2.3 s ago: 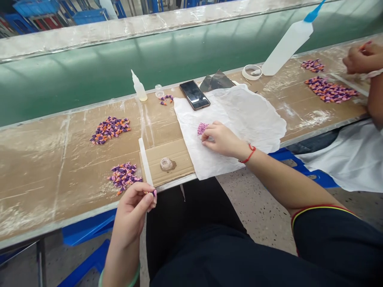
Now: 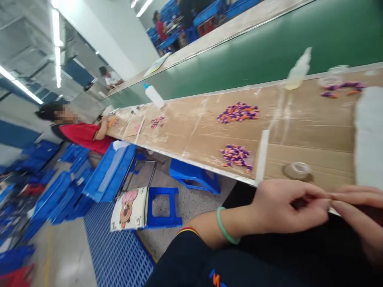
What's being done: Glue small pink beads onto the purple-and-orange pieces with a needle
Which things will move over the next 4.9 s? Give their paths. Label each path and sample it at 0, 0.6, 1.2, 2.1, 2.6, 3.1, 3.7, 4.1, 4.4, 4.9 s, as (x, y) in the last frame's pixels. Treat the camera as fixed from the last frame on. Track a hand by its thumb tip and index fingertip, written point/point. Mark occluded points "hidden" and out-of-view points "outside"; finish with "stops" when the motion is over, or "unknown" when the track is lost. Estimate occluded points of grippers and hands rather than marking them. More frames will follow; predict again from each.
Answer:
small purple-and-orange piece: hidden hidden (297, 186) (290, 185) (287, 184) (281, 182) (279, 175) (290, 178) (292, 179) (296, 180)
left hand: (330, 198)/(333, 208) (321, 207)/(322, 211) (307, 181)/(291, 184) (311, 185)/(304, 193) (296, 179)/(285, 183) (290, 183)/(280, 185) (287, 179)/(277, 177) (295, 183)/(285, 179) (300, 184)/(286, 181) (303, 187)/(289, 181)

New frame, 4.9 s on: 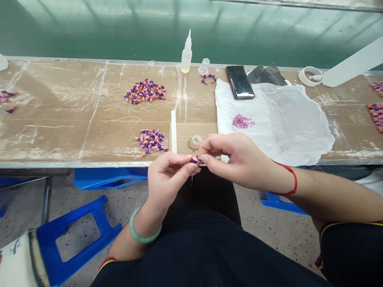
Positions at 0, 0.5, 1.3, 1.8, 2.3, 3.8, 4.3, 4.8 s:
small purple-and-orange piece: hidden hidden hidden hidden hidden (162, 124) (192, 150) (202, 160)
right hand: (202, 158)/(203, 165) (203, 157)/(206, 166) (205, 158)/(209, 166) (205, 163)/(208, 173) (228, 143)/(226, 149) (252, 127)/(248, 131) (234, 129)/(235, 132) (236, 128)/(236, 133)

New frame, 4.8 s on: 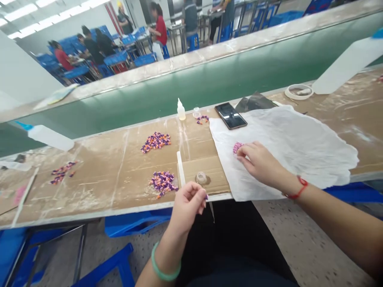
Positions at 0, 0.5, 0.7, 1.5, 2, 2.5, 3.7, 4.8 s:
small purple-and-orange piece: (206, 197) (220, 201) (220, 202) hidden hidden hidden hidden (193, 209)
left hand: (207, 186)/(202, 195) (221, 195)/(217, 182) (222, 196)/(218, 186) (208, 193)/(210, 200) (207, 198)/(208, 202) (205, 207)/(205, 209) (193, 201)/(189, 201) (197, 215)/(191, 213)
right hand: (237, 157)/(238, 161) (222, 181)/(225, 190) (222, 183)/(224, 192) (211, 190)/(210, 194) (213, 194)/(217, 201) unknown

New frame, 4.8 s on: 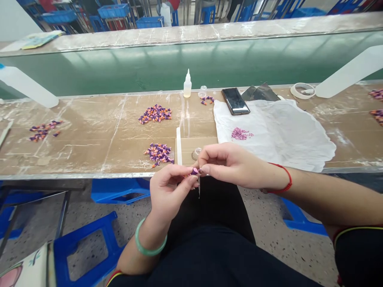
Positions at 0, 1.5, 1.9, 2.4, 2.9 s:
left hand: (198, 176)/(193, 174) (200, 176)/(193, 174) (198, 174)/(191, 172) (149, 150)/(148, 149) (147, 121)/(143, 117)
right hand: (200, 170)/(205, 175) (208, 174)/(210, 181) (207, 173)/(210, 180) (224, 160)/(226, 167) (230, 154)/(230, 163)

